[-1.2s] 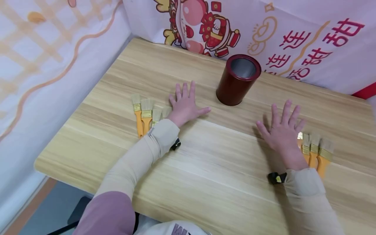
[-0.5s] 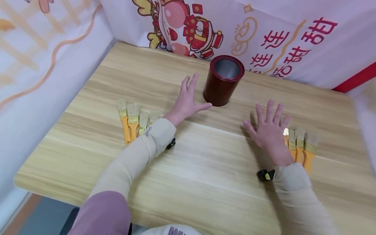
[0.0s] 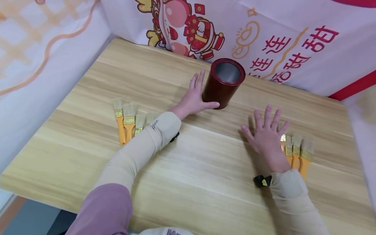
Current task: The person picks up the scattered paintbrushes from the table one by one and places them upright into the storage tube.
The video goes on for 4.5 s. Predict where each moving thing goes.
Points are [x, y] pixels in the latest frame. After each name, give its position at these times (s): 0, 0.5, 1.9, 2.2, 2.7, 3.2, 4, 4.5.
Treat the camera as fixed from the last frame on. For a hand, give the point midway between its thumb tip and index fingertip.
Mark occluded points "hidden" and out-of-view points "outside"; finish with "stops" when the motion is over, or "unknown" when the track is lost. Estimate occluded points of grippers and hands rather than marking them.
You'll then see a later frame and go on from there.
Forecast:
dark red storage tube: [223, 84] [225, 83] [226, 86] [224, 89] [221, 95] [217, 100] [215, 102] [215, 104]
left hand: [209, 86] [214, 80] [222, 83] [221, 87] [217, 93] [216, 98] [213, 102] [214, 103]

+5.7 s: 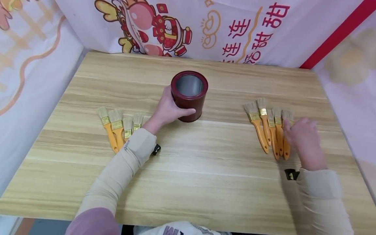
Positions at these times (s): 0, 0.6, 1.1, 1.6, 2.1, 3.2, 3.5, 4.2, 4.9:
wide orange-handled paintbrush: [287, 133] [287, 133] [287, 133] [287, 132] [288, 133] [291, 125] [292, 123] [288, 119] [280, 113]
right hand: [293, 119] [295, 123] [293, 125] [288, 129] [287, 132] [291, 132] [290, 129] [286, 125] [277, 116]

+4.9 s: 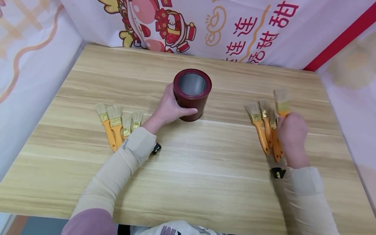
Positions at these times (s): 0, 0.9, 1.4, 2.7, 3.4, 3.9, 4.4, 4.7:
wide orange-handled paintbrush: [284, 115] [261, 106] [255, 105] [211, 68] [190, 90] stops
right hand: [281, 118] [255, 109] [252, 107] [203, 77] [230, 94] [278, 129] [276, 140] [277, 141]

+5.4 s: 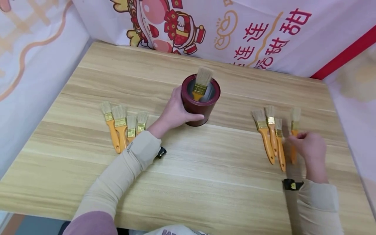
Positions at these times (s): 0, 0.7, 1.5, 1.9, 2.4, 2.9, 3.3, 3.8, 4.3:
orange-handled paintbrush: [294, 134] [295, 116] [261, 88] [241, 74] [219, 80] [199, 95] stops
right hand: [288, 140] [289, 122] [249, 94] [229, 78] [213, 85] [213, 87] [248, 95] [279, 139] [275, 143]

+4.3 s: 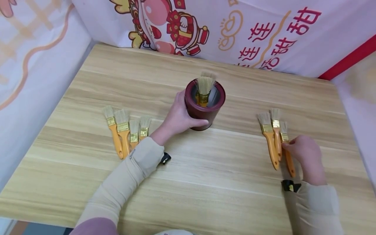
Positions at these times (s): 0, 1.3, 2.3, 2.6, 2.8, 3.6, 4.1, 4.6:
orange-handled paintbrush: [286, 144] [296, 134] [297, 131] [312, 128] [318, 127] [279, 99] [257, 81] [234, 79]
orange-handled paintbrush with shiny ferrule: [277, 132] [284, 126] [288, 123] [284, 122] stops
right hand: [282, 147] [293, 140] [295, 135] [311, 129] [313, 123] [264, 100] [240, 82] [222, 80]

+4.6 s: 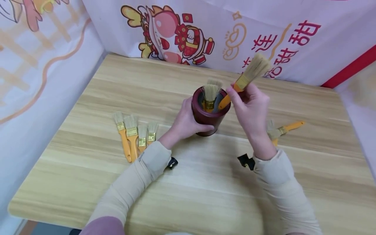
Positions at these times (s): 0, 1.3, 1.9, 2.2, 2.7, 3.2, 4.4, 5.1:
orange-handled paintbrush: [239, 86] [216, 105] stops
orange-handled paintbrush with shiny ferrule: [286, 129] [286, 129] [287, 127] [288, 130] [288, 133] [293, 129] [283, 111] [274, 84]
right hand: [227, 86] [297, 111] [285, 129] [287, 130] [284, 133] [289, 132] [274, 113] [258, 86]

